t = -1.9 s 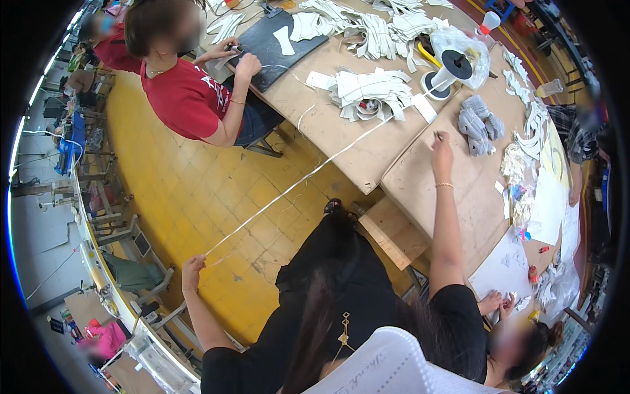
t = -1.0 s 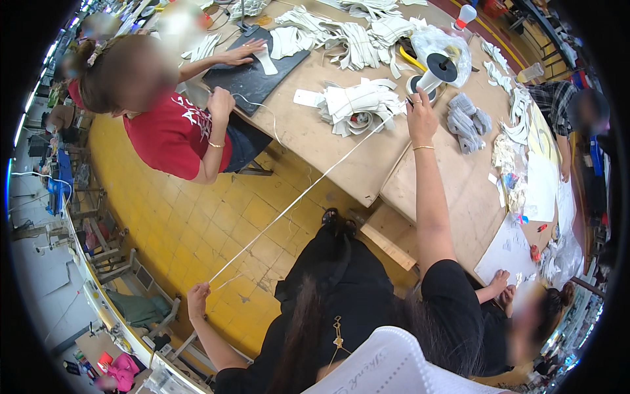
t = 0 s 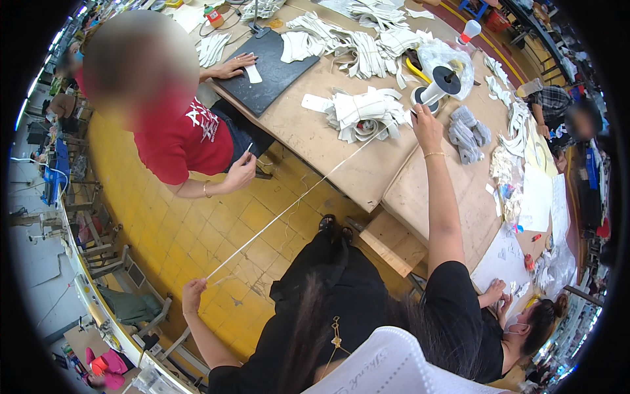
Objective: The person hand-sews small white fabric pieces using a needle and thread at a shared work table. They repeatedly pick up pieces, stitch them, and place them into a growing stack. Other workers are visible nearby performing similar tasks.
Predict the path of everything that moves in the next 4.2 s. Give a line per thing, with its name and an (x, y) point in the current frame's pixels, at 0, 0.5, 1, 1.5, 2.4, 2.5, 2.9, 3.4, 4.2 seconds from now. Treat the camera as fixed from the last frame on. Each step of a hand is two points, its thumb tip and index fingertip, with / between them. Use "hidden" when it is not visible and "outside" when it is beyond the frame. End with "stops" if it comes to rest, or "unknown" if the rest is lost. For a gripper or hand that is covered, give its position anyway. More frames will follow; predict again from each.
purple thread snips: (414, 112) (415, 118) hidden hidden (448, 135) (446, 135) (441, 148) (377, 261) hidden
wooden stool: (395, 241) (395, 241) (395, 241) (395, 241) (395, 241) (395, 241) (395, 241) (395, 241) (386, 253)
left hand: (203, 280)/(204, 284) (197, 276)/(199, 282) (206, 278)/(207, 282) (169, 319)/(167, 323) (199, 244)/(188, 244) (253, 232)/(234, 217) (353, 237)/(354, 225) (355, 242)/(351, 236) (382, 220)/(370, 209)
right hand: (411, 114)/(413, 108) (416, 120)/(414, 114) (415, 113)/(414, 109) (423, 110)/(427, 103) (447, 115)/(453, 115) (447, 114)/(452, 117) (438, 120)/(440, 123) (377, 251)/(372, 256) (424, 249)/(421, 255)

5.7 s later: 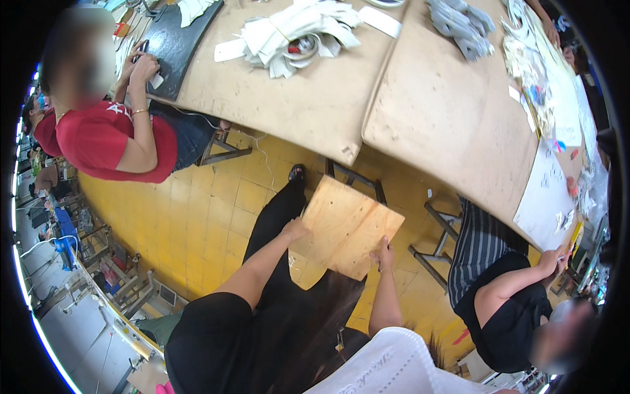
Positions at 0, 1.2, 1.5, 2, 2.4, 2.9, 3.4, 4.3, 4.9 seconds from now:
purple thread snips: hidden (382, 302) (436, 176) (438, 144) (439, 144) (441, 140) (457, 129) (447, 88) (447, 88)
wooden stool: (346, 228) (330, 193) (330, 193) hidden hidden hidden hidden hidden hidden
smaller stack of white fabric pieces: hidden hidden hidden hidden hidden hidden hidden (277, 27) outside
left hand: (308, 231)/(299, 221) (278, 221)/(275, 221) (318, 189)/(316, 190) (354, 198)/(352, 193) (352, 200)/(348, 192) (349, 189)/(344, 177) (361, 183)/(364, 178) (239, 25)/(263, 30) (231, 10)/(268, 10)
right hand: (384, 235)/(382, 244) (380, 289)/(383, 299) (425, 181)/(428, 165) (425, 144)/(433, 131) (426, 144)/(436, 134) (429, 134)/(440, 127) (445, 118)/(455, 112) (286, 56)/(279, 16) (290, 1)/outside

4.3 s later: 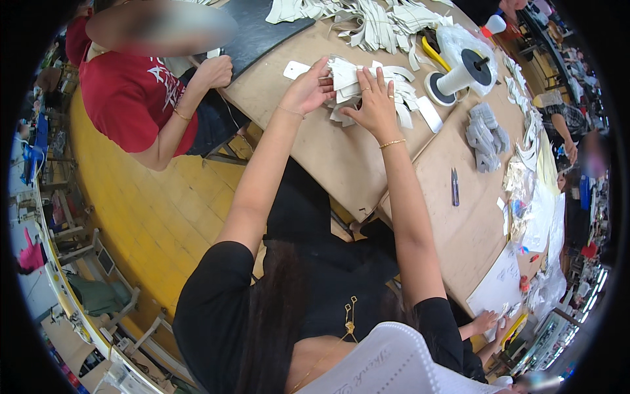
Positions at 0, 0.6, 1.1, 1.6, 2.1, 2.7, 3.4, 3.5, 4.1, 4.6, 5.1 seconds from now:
smaller stack of white fabric pieces: (354, 79) (381, 62) (392, 63) (381, 63) (398, 48) (431, 204) stops
left hand: (325, 57)/(337, 71) (334, 43)/(356, 59) (361, 47)/(371, 51) (375, 93)/(374, 76) (379, 111)/(377, 91) (358, 107)/(356, 93) (338, 125)/(342, 111) (329, 125)/(333, 111) (336, 88)/(338, 80) (396, 52)/(400, 45) (395, 53)/(399, 46)
right hand: (345, 105)/(360, 69) (380, 66)/(383, 62) (396, 64)/(394, 61) (376, 76)/(387, 65) (410, 48)/(419, 39) (399, 203)/(435, 184) (404, 184)/(420, 163) (403, 171)/(415, 151) (408, 35)/(406, 35) (409, 37)/(404, 21) (401, 42)/(403, 22)

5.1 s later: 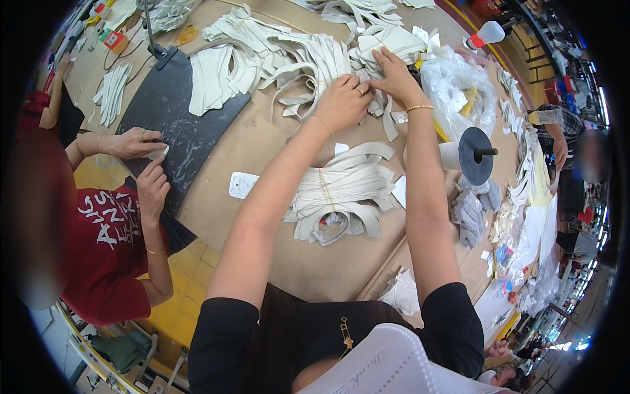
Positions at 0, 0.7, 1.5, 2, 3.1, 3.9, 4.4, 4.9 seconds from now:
larger stack of white fabric pieces: hidden hidden (389, 51) (393, 39) (564, 293) (431, 241) (434, 245) (434, 245)
left hand: (365, 106)/(370, 93) (366, 107)/(369, 95) (384, 78)/(381, 70) (386, 81)/(388, 59) (367, 69)/(381, 47) (367, 277)/(384, 263) (389, 255)/(384, 249) (289, 290)/(283, 284)
right hand: (372, 82)/(373, 50) (385, 65)/(386, 49) (386, 60)/(394, 43) (395, 45)/(403, 40) (563, 317)/(566, 308) (438, 261)/(436, 247) (410, 285)/(412, 279) (399, 281)/(402, 275)

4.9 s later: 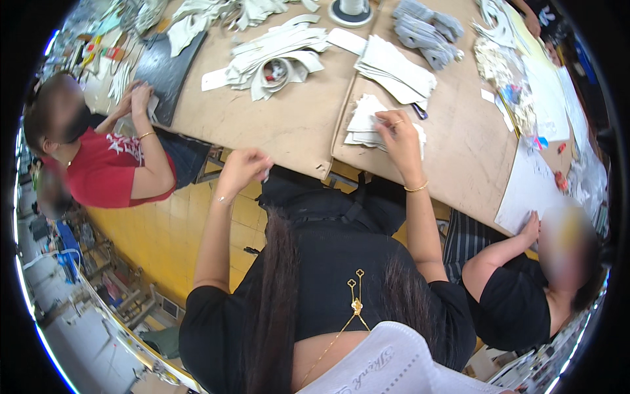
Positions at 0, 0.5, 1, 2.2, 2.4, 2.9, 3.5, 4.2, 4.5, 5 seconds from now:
purple thread snips: (419, 110) (423, 109) (458, 129) (452, 133) (452, 132) (448, 125) (441, 114) stops
banded bundle of white strips: (276, 57) (276, 57) (276, 57) (274, 64) (264, 61) (223, 94) (224, 41) outside outside outside
left hand: (269, 167)/(265, 166) (266, 209)/(263, 207) (256, 113)/(252, 107) (275, 65)/(279, 60) (261, 71)/(274, 64) (186, 93)/(220, 85) (204, 48)/(229, 41) (243, 1)/outside outside (249, 11)/(236, 5)
right hand: (379, 124)/(379, 116) (416, 113)/(429, 112) (452, 143)/(459, 146) (451, 143)/(458, 149) (450, 144)/(458, 150) (414, 73)/(419, 66) (269, 30)/(266, 33) outside outside (301, 33)/(300, 26)

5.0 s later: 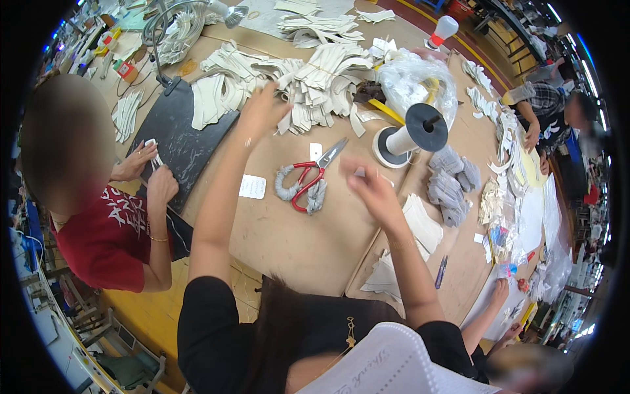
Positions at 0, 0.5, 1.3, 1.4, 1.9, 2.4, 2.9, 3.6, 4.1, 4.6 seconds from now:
purple thread snips: (441, 272) (441, 273) (449, 275) (446, 275) (445, 275) (445, 276) (445, 276) (450, 281) (420, 262) (434, 266)
smaller stack of white fabric pieces: (384, 277) (384, 277) (384, 277) (384, 277) (384, 277) (384, 277) (392, 275) (422, 213) stops
larger stack of white fabric pieces: (422, 225) (422, 225) (422, 225) (422, 225) (414, 227) (459, 205) (459, 180) stops
left hand: (293, 109)/(280, 91) (334, 242)/(339, 227) (339, 228)/(337, 211) (363, 217)/(357, 199) (410, 212)/(394, 195) (458, 194)/(451, 178) (384, 295)/(410, 278) (408, 253)/(427, 248) (401, 267)/(410, 253) (407, 267)/(416, 255)
right hand: (350, 180)/(348, 164) (442, 269)/(444, 264) (442, 267)/(445, 268) (441, 267)/(444, 268) (440, 267)/(440, 270) (439, 269)/(440, 271) (440, 269)/(440, 271) (449, 273)/(447, 272) (416, 253)/(419, 249) (427, 250)/(429, 253)

